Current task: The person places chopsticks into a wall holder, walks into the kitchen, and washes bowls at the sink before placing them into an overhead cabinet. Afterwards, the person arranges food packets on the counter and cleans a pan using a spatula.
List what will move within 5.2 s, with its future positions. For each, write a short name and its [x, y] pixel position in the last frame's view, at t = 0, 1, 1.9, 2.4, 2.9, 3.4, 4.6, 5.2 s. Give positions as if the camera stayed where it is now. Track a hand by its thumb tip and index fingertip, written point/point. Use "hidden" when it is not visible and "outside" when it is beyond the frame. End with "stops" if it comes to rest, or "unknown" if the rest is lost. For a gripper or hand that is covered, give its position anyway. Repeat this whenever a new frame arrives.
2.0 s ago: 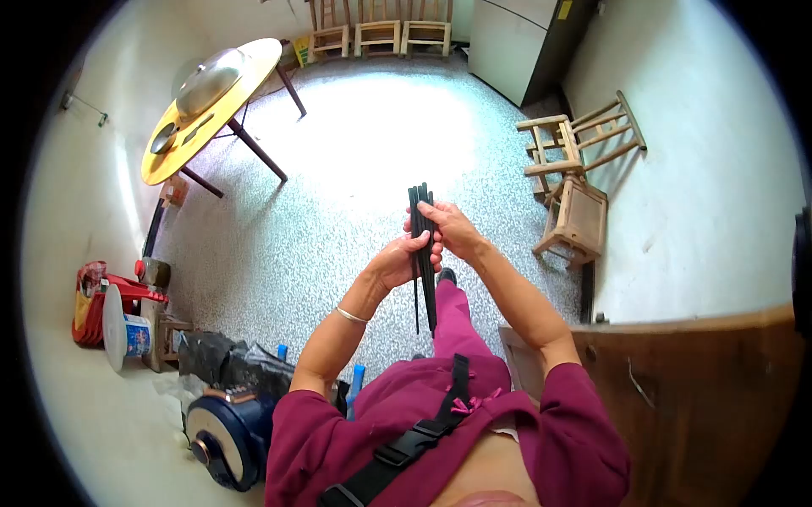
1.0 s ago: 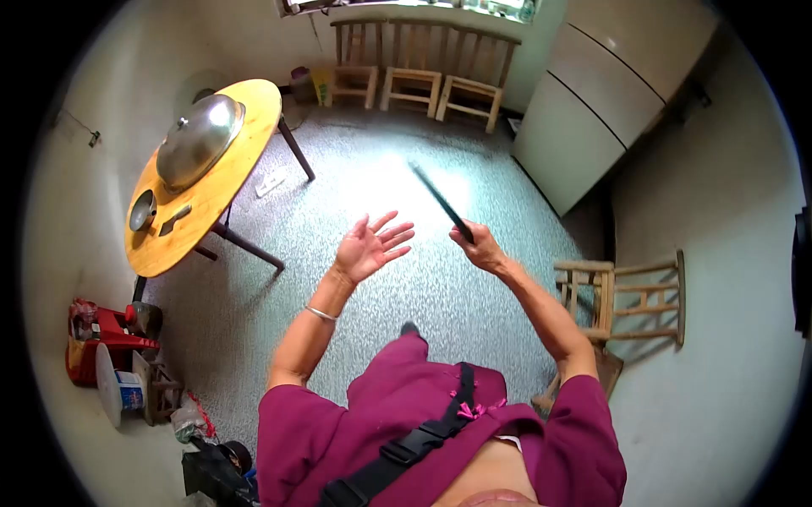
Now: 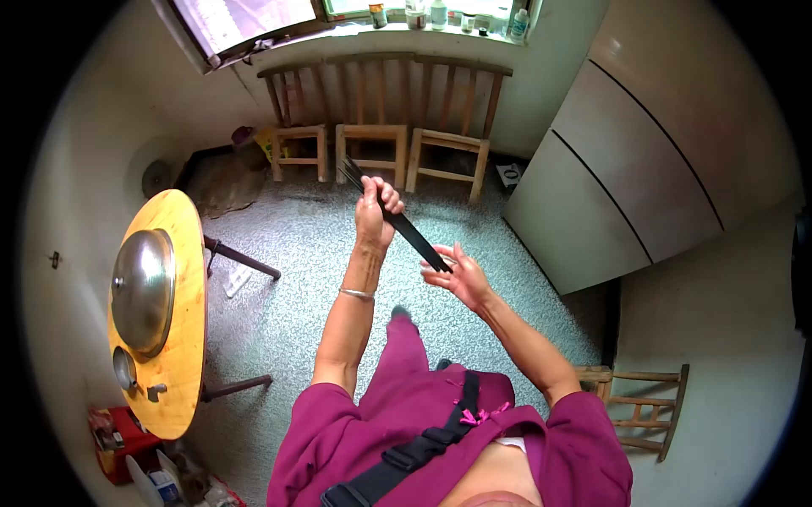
bundle of black chopsticks: [396, 218] [474, 77] [502, 27] outside hidden hidden hidden hidden
left hand: [363, 177]/[381, 186] [480, 52]/[485, 65] [478, 29]/[489, 36] [496, 2]/[508, 7] [504, 41]/[506, 45] [516, 32]/[520, 35] [524, 38]/[528, 48] [525, 40]/[528, 51]
right hand: [460, 243]/[432, 250] [487, 51]/[478, 54] outside/[491, 2] outside unknown

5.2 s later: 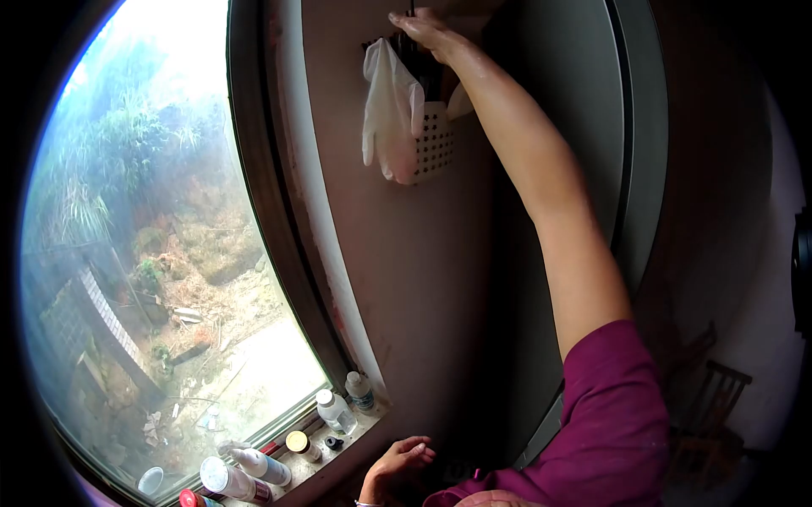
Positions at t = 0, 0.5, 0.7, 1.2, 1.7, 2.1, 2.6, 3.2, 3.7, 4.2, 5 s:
bundle of black chopsticks: [412, 48] [417, 58] [418, 67] [418, 67] [418, 67] [418, 67] [418, 67] hidden hidden hidden hidden
left hand: [423, 446]/[430, 442] [429, 444]/[436, 440] [432, 445]/[439, 441] [445, 456]/[450, 450] outside outside outside [685, 478]/[685, 480] unknown
right hand: [395, 12]/[404, 12] outside/[389, 6] [379, 22]/[386, 27] [415, 2]/outside [376, 367]/[364, 367] outside [679, 503]/outside outside unknown

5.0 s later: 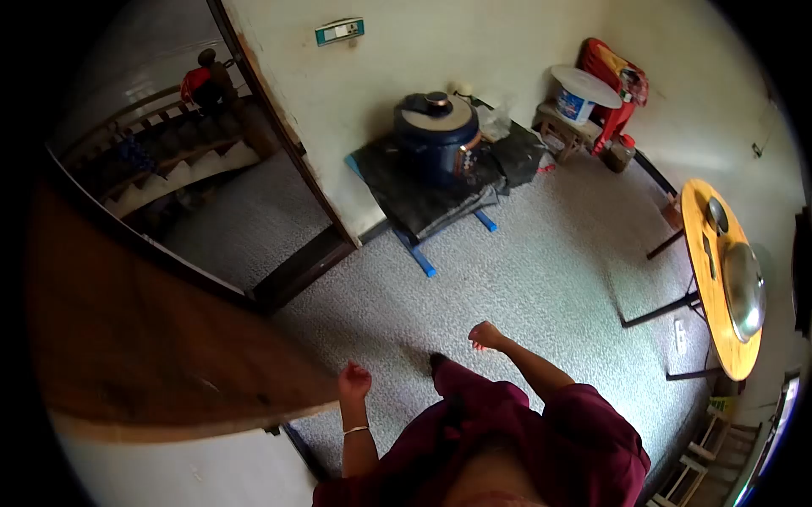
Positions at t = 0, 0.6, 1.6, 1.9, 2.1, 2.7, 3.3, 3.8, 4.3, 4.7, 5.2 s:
brown wooden panel door: [159, 349] [159, 349] [159, 349] [159, 349] [159, 349] [147, 367] [153, 314] [162, 218] [183, 171] [191, 215] [166, 233]
left hand: [347, 363]/[349, 362] [271, 310]/[270, 307] [265, 369]/[268, 369] [262, 391]/[267, 393] [227, 387]/[234, 397] [182, 374]/[193, 378] [204, 266]/[219, 273] [220, 160]/[236, 164] [226, 131]/[241, 135] [261, 155]/[271, 154] [226, 199]/[228, 201]
right hand: [469, 339]/[469, 344] [350, 258]/[352, 264] [252, 201]/[255, 204] [225, 216]/[228, 219] [207, 230]/[211, 228] [190, 238]/[191, 234] [186, 253]/[187, 251] [193, 240]/[195, 238] [209, 214]/[212, 214] [191, 202]/[193, 202] [182, 199]/[184, 199]

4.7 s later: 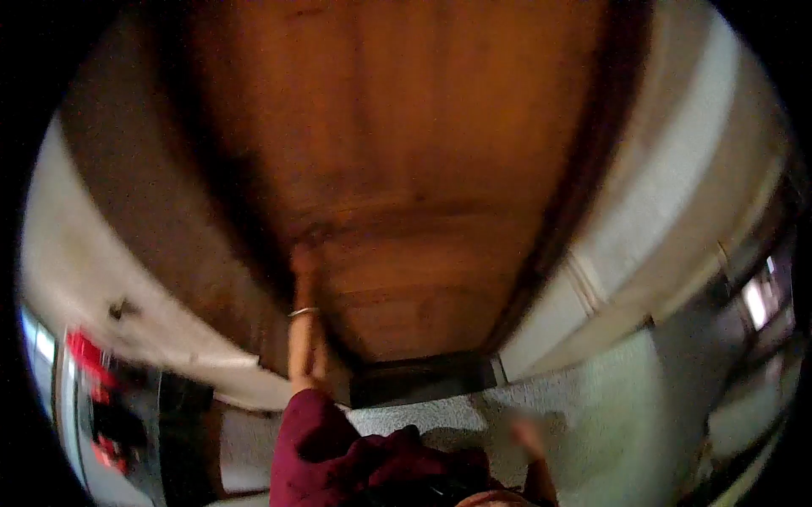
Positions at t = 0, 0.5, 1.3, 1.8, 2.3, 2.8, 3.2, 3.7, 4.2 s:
brown wooden panel door: [400, 177] [452, 188] hidden hidden hidden hidden hidden hidden hidden
left hand: [316, 241]/[309, 239] [428, 348]/[423, 337] [669, 351]/[667, 353] [685, 309]/[683, 310] [707, 280]/[705, 281] [683, 243]/[681, 245] [656, 199]/[655, 200] [635, 177]/[634, 179] [630, 150]/[629, 152]
right hand: [533, 422]/[526, 420] [584, 488]/[580, 490] [657, 443]/[653, 443] [679, 405]/[677, 406] [701, 323]/[699, 323] [690, 284]/[688, 285] [668, 225]/[665, 227] [656, 212]/[654, 214] [644, 185]/[643, 186]

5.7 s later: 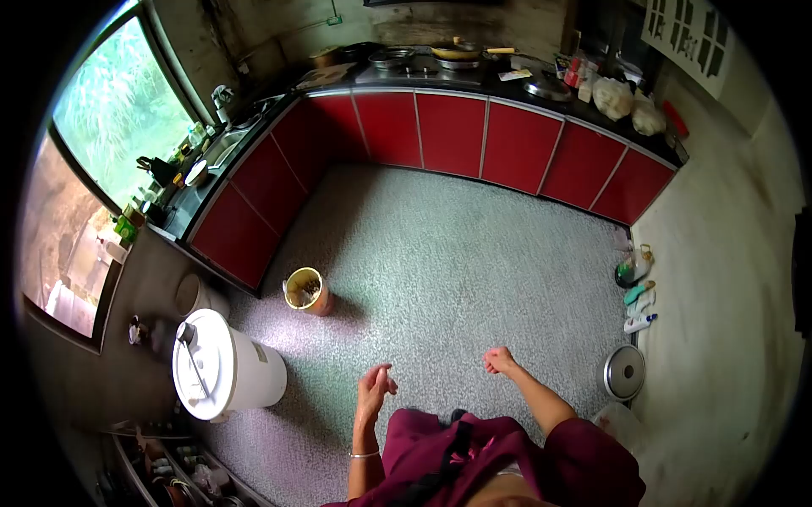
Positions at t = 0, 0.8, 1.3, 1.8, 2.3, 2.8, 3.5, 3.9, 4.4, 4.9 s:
tan loofah scrubber: hidden [205, 144] [205, 144] [205, 144] [205, 144] [205, 144] [205, 144] [205, 144] [205, 132] [244, 102]
left hand: [383, 368]/[391, 366] [344, 192]/[349, 197] [338, 145]/[343, 150] [276, 127]/[279, 130] [208, 164]/[211, 178] [198, 175]/[200, 187] [213, 139]/[207, 136] [211, 147]/[206, 145] [211, 131]/[205, 133] [244, 98]/[244, 100]
right hand: [486, 356]/[483, 360] [430, 229]/[428, 233] [409, 166]/[408, 169] [348, 126]/[348, 129] [299, 113]/[298, 116] [265, 109]/[266, 113] [260, 114]/[264, 117] [268, 111]/[269, 113] [269, 96]/[270, 98] [244, 102]/[243, 102]

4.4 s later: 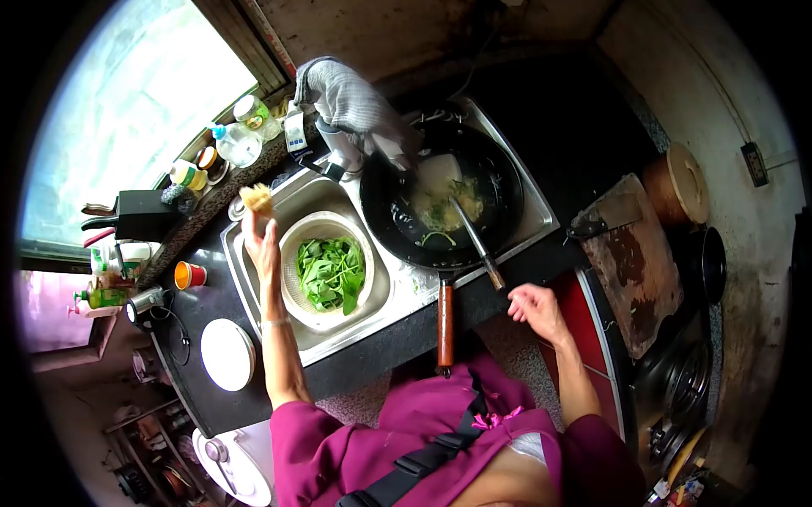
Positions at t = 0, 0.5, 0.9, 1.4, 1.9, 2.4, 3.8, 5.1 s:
tan loofah scrubber: [256, 199] [432, 221] [457, 225] [438, 245] [445, 237] [417, 202] [431, 204] [418, 196]
white bowl: [227, 354] [227, 354] [225, 353] [227, 353] [206, 357] [405, 226] [428, 209] [430, 211]
left hand: [275, 222]/[256, 204] [438, 286]/[433, 248] [236, 374]/[225, 399] [224, 378]/[227, 373] [206, 383]/[194, 378] [397, 262]/[381, 235] [345, 163]/[320, 157] [403, 226]/[410, 216]
right hand: [517, 295]/[512, 300] [434, 236]/[430, 212] [461, 225]/[454, 207] [439, 247]/[433, 227] [446, 236]/[441, 215] [423, 215]/[418, 183] [465, 211]/[457, 216] [421, 201]/[416, 189]

